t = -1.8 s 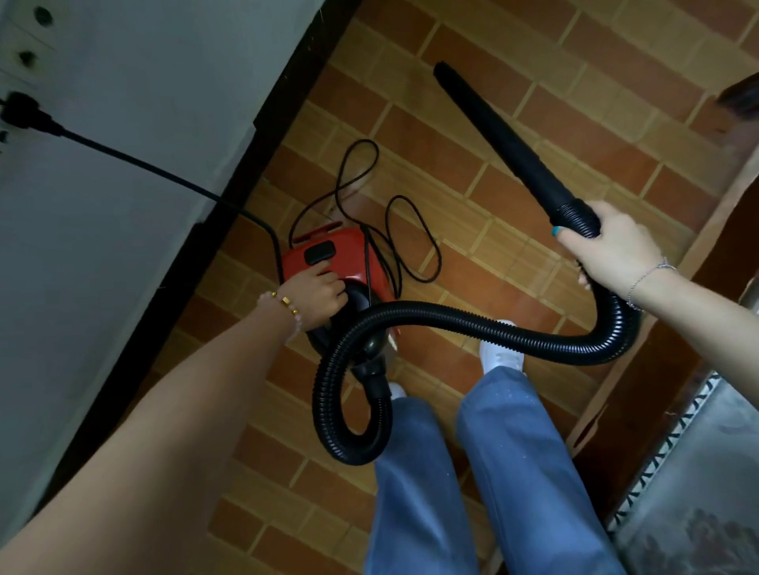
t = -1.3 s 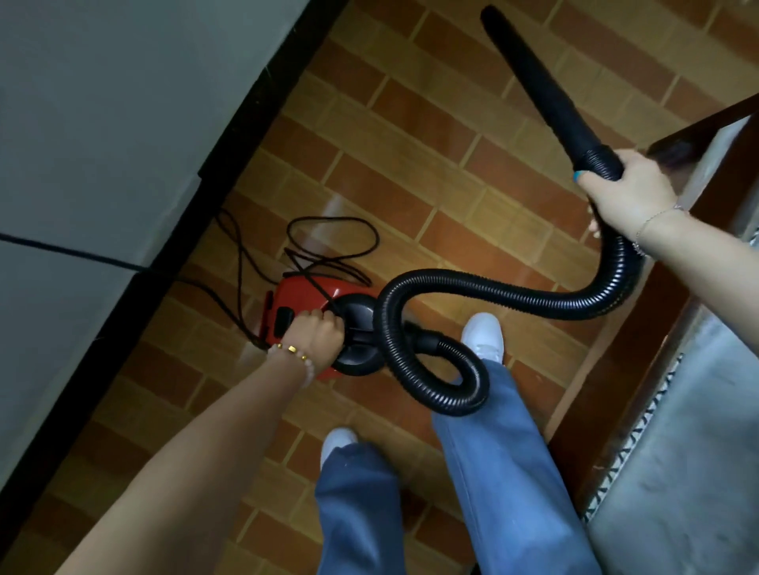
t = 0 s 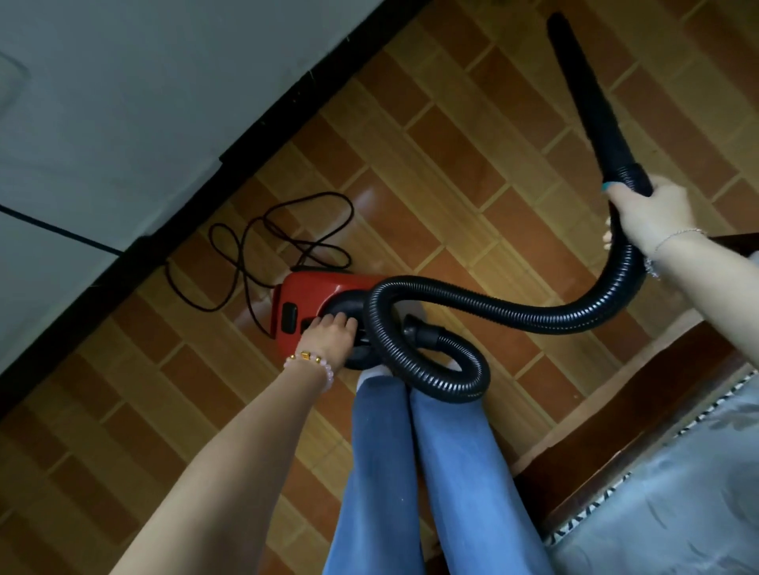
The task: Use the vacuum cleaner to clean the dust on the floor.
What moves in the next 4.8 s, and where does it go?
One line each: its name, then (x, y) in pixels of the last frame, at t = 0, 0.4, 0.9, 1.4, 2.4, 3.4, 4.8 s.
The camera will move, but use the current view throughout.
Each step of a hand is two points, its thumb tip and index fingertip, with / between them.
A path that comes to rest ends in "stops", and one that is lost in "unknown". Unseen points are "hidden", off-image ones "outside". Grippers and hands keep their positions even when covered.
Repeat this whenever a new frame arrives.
red canister vacuum cleaner: (338, 318) (349, 295) (333, 306) (317, 288) stops
black vacuum hose with crevice nozzle: (625, 180) (686, 126) (729, 118) outside outside outside outside
left hand: (344, 337)/(346, 320) (369, 293)/(353, 278) (372, 247)/(376, 246) (520, 182)/(494, 167) (660, 111)/(650, 83) outside outside
right hand: (606, 187)/(612, 184) (667, 129)/(673, 135) (703, 125)/(707, 132) outside outside outside outside

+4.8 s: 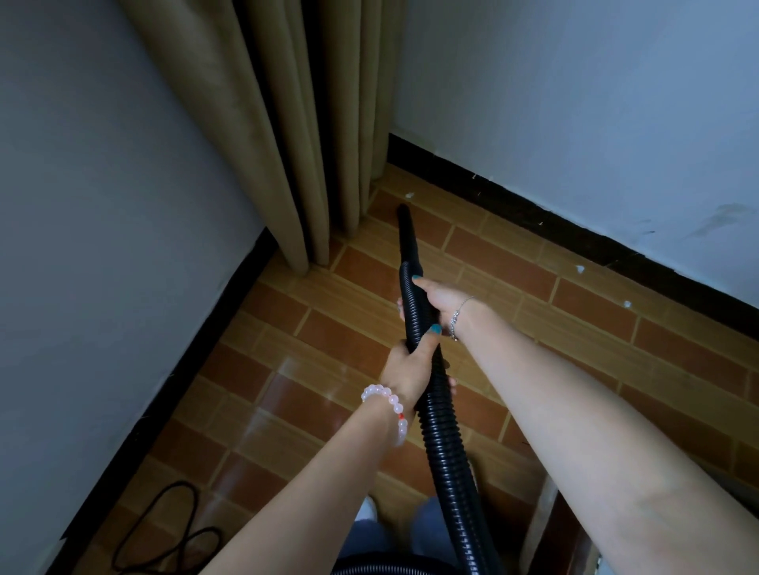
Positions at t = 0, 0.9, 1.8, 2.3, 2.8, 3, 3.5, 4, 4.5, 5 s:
black vacuum hose with crevice nozzle: (415, 294) (565, 278) (692, 316) (700, 300) (672, 296) (664, 292) (669, 303) (714, 326) (742, 357) (752, 354)
left hand: (441, 331)/(436, 349) (628, 347)/(621, 360) (711, 395)/(708, 396) (704, 365)/(666, 346) (667, 353)/(638, 343) (660, 349)/(626, 338) (657, 360)/(634, 349) (686, 372)/(665, 358) (717, 410)/(713, 395) (721, 422)/(734, 411)
right hand: (406, 281)/(401, 294) (528, 265)/(528, 278) (651, 309)/(654, 320) (681, 292)/(666, 304) (654, 296)/(632, 307) (647, 296)/(628, 306) (648, 311)/(633, 318) (703, 325)/(666, 333) (724, 360)/(681, 370) (723, 362)/(692, 371)

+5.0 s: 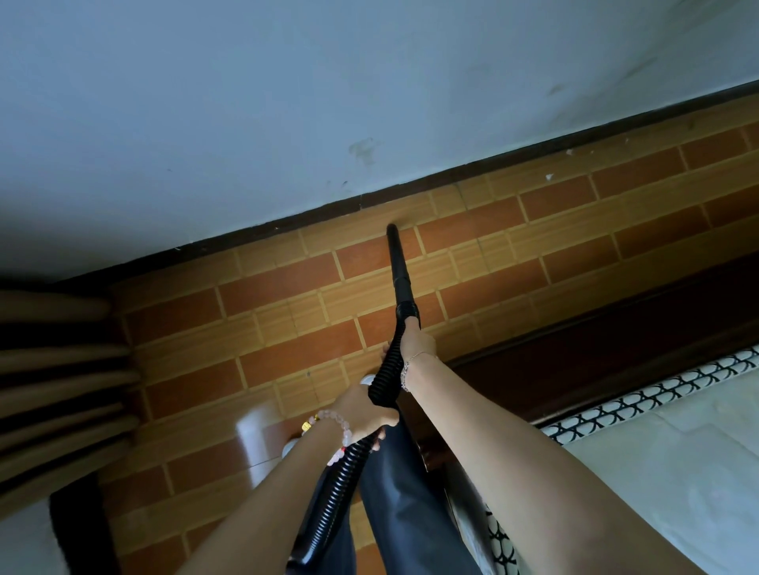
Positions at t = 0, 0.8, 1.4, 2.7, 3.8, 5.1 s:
black vacuum hose with crevice nozzle: (407, 314) (394, 298) (414, 254) (562, 159) (623, 157) (698, 118)
left hand: (389, 422)/(385, 417) (397, 364)/(389, 375) (394, 336)/(388, 331) (520, 203)/(513, 208) (608, 175)/(585, 199) (683, 129)/(651, 145)
right hand: (406, 320)/(396, 341) (380, 300)/(382, 315) (395, 256)/(395, 266) (545, 153)/(537, 162) (618, 153)/(606, 166) unknown

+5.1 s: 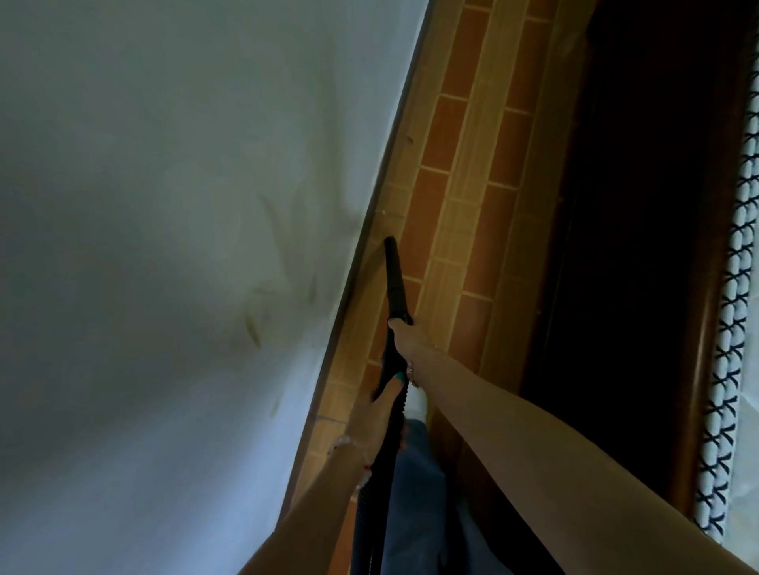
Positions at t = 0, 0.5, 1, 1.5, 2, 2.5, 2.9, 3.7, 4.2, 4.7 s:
black vacuum hose with crevice nozzle: (398, 320) (401, 280) (426, 237) (448, 214) (445, 180) (443, 183) (434, 193) (417, 255) (399, 333) (383, 393)
left hand: (399, 375)/(395, 378) (405, 321)/(415, 344) (435, 279)/(439, 312) (454, 253)/(456, 280) (453, 214)/(457, 235) (453, 211)/(457, 236) (455, 216)/(466, 244) (457, 276)/(468, 303) (455, 393)/(453, 402) (452, 508)/(420, 475)

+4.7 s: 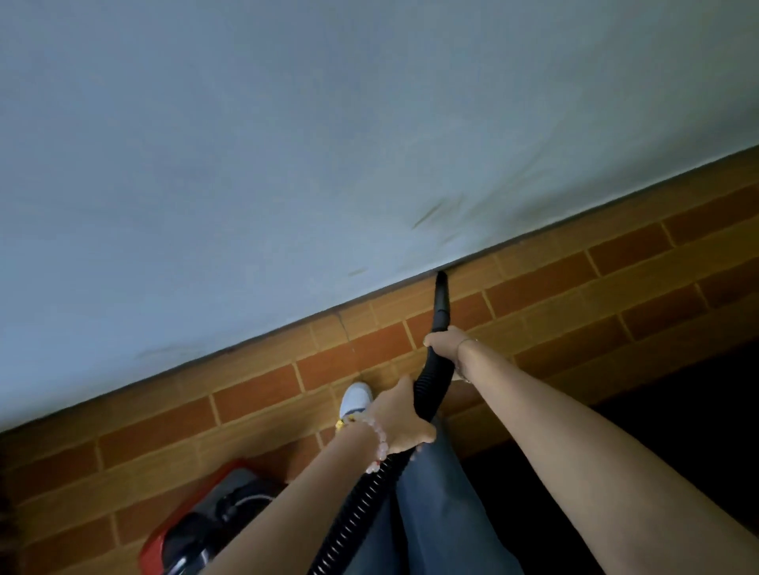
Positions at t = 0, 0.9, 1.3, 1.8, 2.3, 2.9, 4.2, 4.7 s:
black vacuum hose with crevice nozzle: (440, 337) (322, 389) (252, 416) (176, 446) (82, 502) (49, 528) outside outside
left hand: (427, 432)/(420, 399) (315, 479)/(303, 463) (237, 508)/(228, 494) (148, 544)/(141, 535) outside outside outside outside
right hand: (430, 343)/(445, 332) (312, 386)/(327, 377) (247, 407)/(265, 404) (193, 433)/(211, 433) (121, 481)/(114, 486) (84, 516)/(97, 509) (4, 506)/(16, 492) outside

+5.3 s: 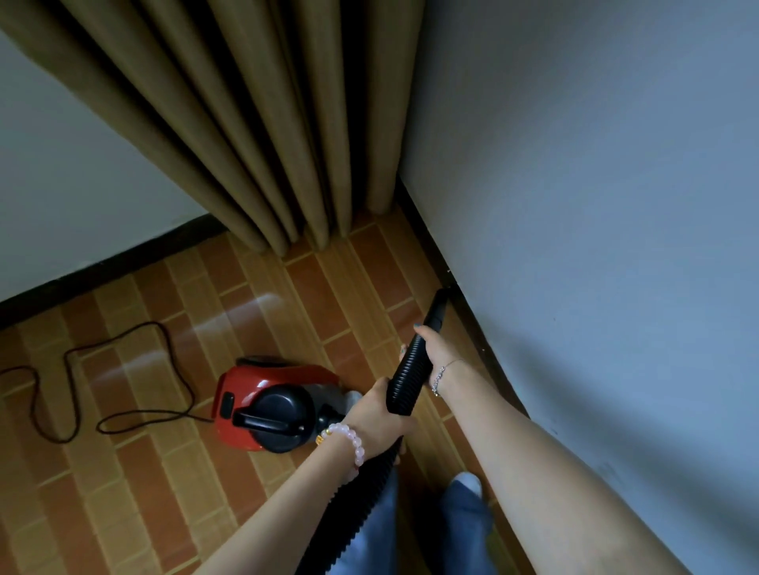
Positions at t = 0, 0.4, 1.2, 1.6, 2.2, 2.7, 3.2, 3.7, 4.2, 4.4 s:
black vacuum hose with crevice nozzle: (425, 337) (396, 296) (448, 344) (498, 425) (560, 530) (545, 499) (453, 377) (399, 291) (399, 247) (395, 253)
left hand: (413, 423)/(406, 401) (389, 383)/(383, 362) (433, 419)/(427, 404) (475, 505)/(468, 484) outside/(511, 548) (496, 551)/(497, 520) (417, 442)/(409, 415) (382, 364)/(374, 340) (399, 313)/(388, 302) (393, 321)/(382, 308)
right hand: (405, 328)/(410, 339) (381, 295)/(385, 300) (437, 339)/(438, 349) (487, 418)/(483, 429) (551, 517)/(547, 521) (530, 481)/(519, 483) (445, 363)/(440, 374) (392, 282)/(399, 293) (391, 247)/(392, 260) (388, 254)/(389, 262)

